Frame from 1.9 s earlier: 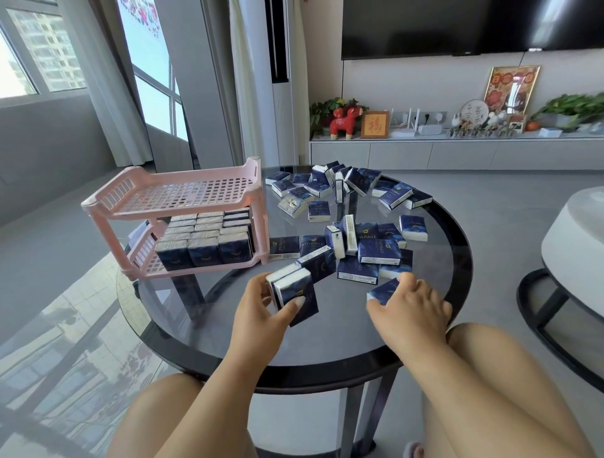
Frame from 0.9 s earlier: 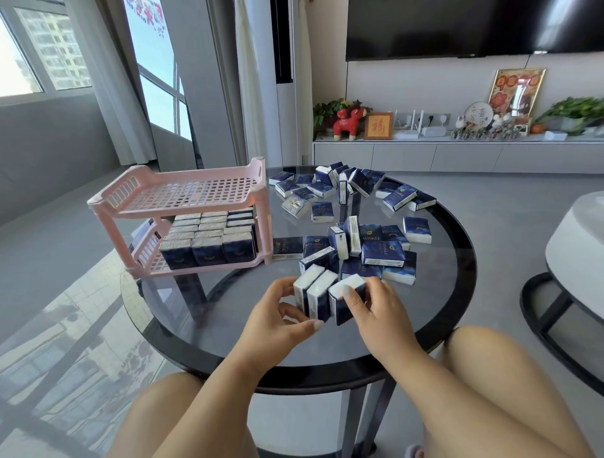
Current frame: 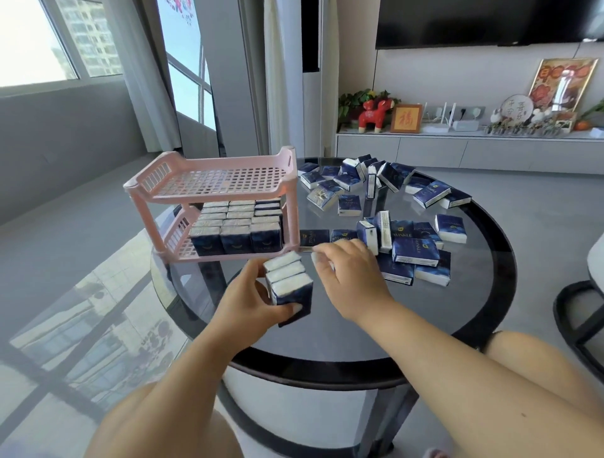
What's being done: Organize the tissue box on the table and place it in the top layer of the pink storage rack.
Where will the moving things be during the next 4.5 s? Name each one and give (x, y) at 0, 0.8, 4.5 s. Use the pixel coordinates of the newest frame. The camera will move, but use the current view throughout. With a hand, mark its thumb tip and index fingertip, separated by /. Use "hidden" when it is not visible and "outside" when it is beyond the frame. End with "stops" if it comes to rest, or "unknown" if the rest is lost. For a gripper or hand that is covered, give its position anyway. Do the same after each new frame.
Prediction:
pink two-tier storage rack: (222, 205) (237, 207) (243, 211)
bunch of blue tissue packs: (285, 276) (230, 277) (205, 226)
blue tissue pack: (293, 297) (240, 300) (209, 236)
left hand: (302, 309)/(283, 267) (239, 310)/(224, 275) (209, 239)/(188, 211)
right hand: (317, 251)/(315, 251) (316, 234)/(310, 221) (234, 300)/(217, 275)

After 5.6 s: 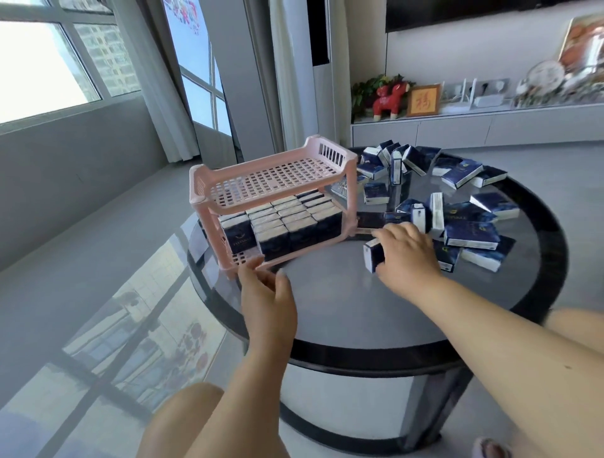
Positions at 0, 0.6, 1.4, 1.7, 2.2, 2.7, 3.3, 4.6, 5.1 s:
blue tissue pack: (376, 254) (342, 268) (337, 260) (339, 261) (327, 260) (323, 251) (324, 260) (232, 240) (234, 233)
blue tissue pack: (418, 217) (419, 217) (400, 248) (391, 251) (349, 276) (344, 274) (338, 275) (246, 248) (242, 247)
left hand: (278, 268)/(263, 256) (331, 264)/(318, 242) (329, 264)/(316, 249) (335, 274)/(315, 231) (327, 266)/(330, 253) (339, 276)/(320, 245) (337, 280)/(322, 259) (200, 249)/(224, 246) (202, 251)/(228, 262)
right hand: (385, 258)/(377, 235) (387, 247)/(391, 234) (398, 242)/(417, 237) (392, 252)/(401, 222) (355, 290)/(343, 268) (378, 261)/(383, 240) (400, 266)/(421, 246) (248, 249)/(234, 219) (252, 241)/(236, 221)

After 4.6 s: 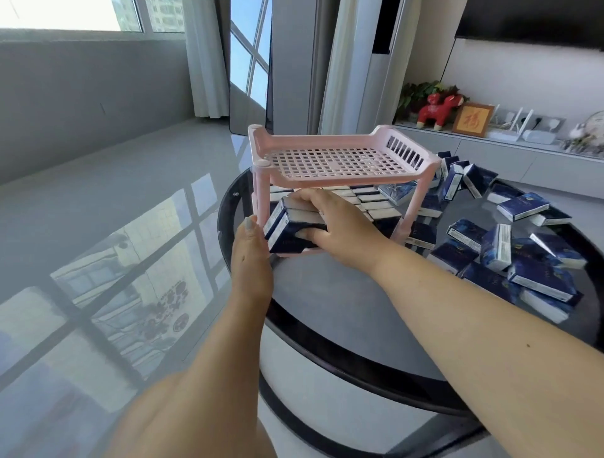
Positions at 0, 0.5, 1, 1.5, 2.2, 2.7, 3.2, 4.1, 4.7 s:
blue tissue pack: (295, 229) (287, 227) (281, 229) (287, 228) stops
blue tissue pack: (422, 235) (422, 235) (422, 235) (422, 235) (422, 229) (389, 281) (354, 286) (356, 276) (361, 265)
blue tissue pack: (452, 257) (452, 257) (452, 257) (452, 257) (452, 257) (452, 257) (434, 263) (381, 293) (368, 289)
left hand: (248, 218)/(272, 221) (251, 221)/(270, 239) (253, 220)/(275, 233) (267, 227)/(256, 215) (299, 242)/(291, 234) (366, 257)/(357, 245) (355, 257)/(337, 244) (352, 257)/(349, 248) (369, 296)/(351, 246)
right hand: (299, 232)/(292, 194) (300, 223)/(287, 197) (299, 212)/(288, 207) (332, 223)/(333, 209) (422, 234)/(436, 220) (393, 287)/(402, 273) (418, 256)/(446, 238) (378, 292)/(380, 263) (360, 289)/(352, 244)

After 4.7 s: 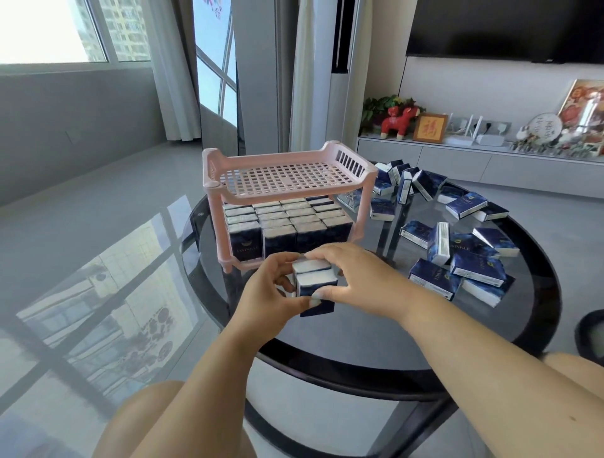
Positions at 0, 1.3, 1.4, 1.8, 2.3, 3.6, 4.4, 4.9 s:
blue tissue pack: (311, 270) (243, 230) (242, 228) (241, 223) (239, 229) hidden hidden hidden
blue tissue pack: (317, 292) (249, 247) (247, 245) (247, 243) (245, 247) (254, 245) stops
blue tissue pack: (478, 267) (478, 267) (478, 267) (478, 267) (478, 267) (452, 269) (357, 286) (332, 287)
blue tissue pack: (434, 279) (434, 279) (434, 279) (434, 279) (434, 279) (434, 279) (395, 310) (399, 315)
left hand: (321, 299)/(302, 254) (206, 239)/(229, 257) (206, 238)/(228, 256) (206, 239)/(228, 255) (208, 239)/(233, 250) (335, 272)/(334, 280) (358, 295)/(336, 264) (327, 286)/(319, 270)
right hand: (310, 292)/(302, 251) (244, 240)/(242, 210) (243, 236)/(242, 210) (244, 233)/(240, 203) (238, 245)/(238, 213) (444, 260)/(449, 259) (399, 294)/(415, 267) (378, 311)/(402, 285)

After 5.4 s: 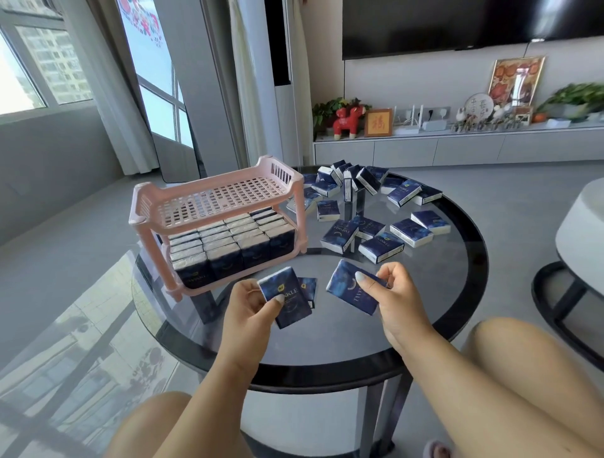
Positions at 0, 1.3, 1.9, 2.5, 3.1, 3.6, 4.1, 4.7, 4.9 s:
blue tissue pack: (285, 297) (246, 283) (273, 277) (257, 203) (250, 143) (246, 149) stops
blue tissue pack: (356, 286) (262, 294) (284, 286) (266, 213) (255, 151) (250, 156) stops
blue tissue pack: (307, 291) (304, 293) (293, 302) (278, 236) (261, 169) (256, 173) stops
left hand: (278, 297)/(271, 288) (263, 299)/(247, 281) (299, 315)/(276, 275) (283, 249)/(262, 216) (260, 175)/(249, 155) (255, 177)/(245, 164) (258, 177)/(242, 157) (254, 173)/(239, 151) (254, 174)/(234, 152)
right hand: (353, 275)/(375, 280) (304, 292)/(309, 272) (292, 292)/(283, 275) (315, 248)/(305, 274) (306, 266)/(326, 283) stops

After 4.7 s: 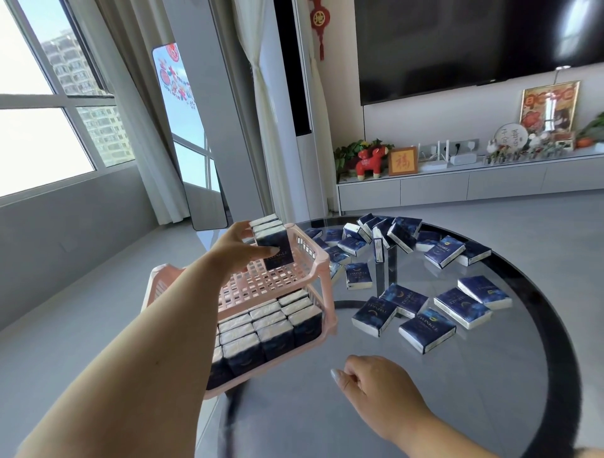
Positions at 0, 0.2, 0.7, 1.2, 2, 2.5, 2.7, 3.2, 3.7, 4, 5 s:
blue tissue pack: (428, 330) (428, 330) (428, 330) (415, 325) (322, 381) (321, 377) (311, 371) (333, 371) (334, 370) (325, 370) (277, 241)
blue tissue pack: (375, 316) (375, 316) (375, 316) (375, 316) (370, 317) (364, 340) (370, 342) (358, 388) (348, 393) (341, 390) (283, 262)
left hand: (274, 249)/(259, 224) (275, 250)/(254, 225) (265, 207)/(230, 197) (320, 309)/(313, 296) (316, 371)/(304, 350) (314, 369)/(304, 349) (304, 365)/(290, 348) (325, 375)/(329, 357) (353, 399)/(332, 367) (346, 399)/(325, 372) (285, 262)/(263, 238)
right hand: (336, 375)/(362, 388) (337, 375)/(363, 387) (337, 371)/(364, 387) (400, 335)/(421, 316) (365, 327)/(370, 312) (355, 350)/(356, 324) (360, 342)/(368, 341) (362, 373)/(354, 364) (357, 385)/(339, 366) (369, 371)/(351, 365) (369, 369)/(363, 374)

